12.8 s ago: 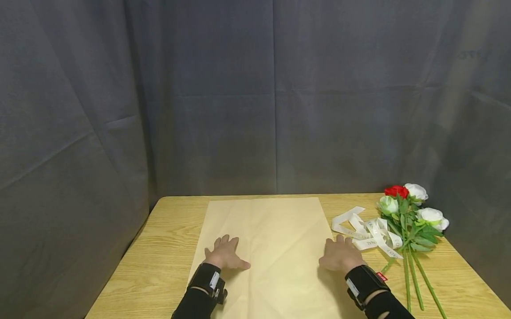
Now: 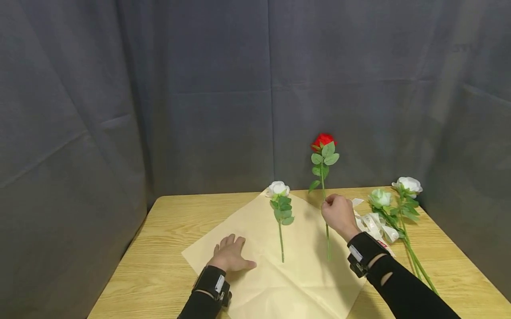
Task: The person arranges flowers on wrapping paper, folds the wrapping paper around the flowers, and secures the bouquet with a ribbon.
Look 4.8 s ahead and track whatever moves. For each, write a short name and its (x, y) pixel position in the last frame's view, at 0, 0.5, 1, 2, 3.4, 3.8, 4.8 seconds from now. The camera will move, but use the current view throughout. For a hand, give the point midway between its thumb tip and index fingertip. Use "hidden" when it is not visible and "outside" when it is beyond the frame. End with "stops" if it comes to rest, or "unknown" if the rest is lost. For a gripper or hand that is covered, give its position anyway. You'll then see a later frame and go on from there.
red rose: (324, 191) (301, 201) (292, 211) (290, 223) (288, 229) stops
right hand: (321, 200) (300, 207) (290, 217) (287, 231) (358, 222) (381, 229) (400, 242)

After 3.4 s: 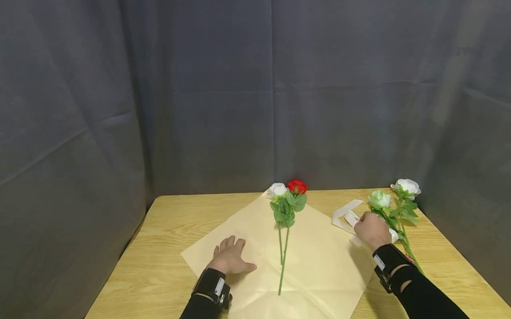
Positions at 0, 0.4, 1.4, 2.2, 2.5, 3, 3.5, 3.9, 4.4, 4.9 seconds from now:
long-stemmed white rose: (403, 228) (403, 228) (404, 227) (385, 210) (362, 203) (320, 199) (295, 200) (282, 204) (281, 215) (281, 218)
right hand: (358, 223) (381, 230) (399, 243) (378, 223) (358, 217) (320, 213) (300, 216) (291, 223) (291, 231) (290, 234)

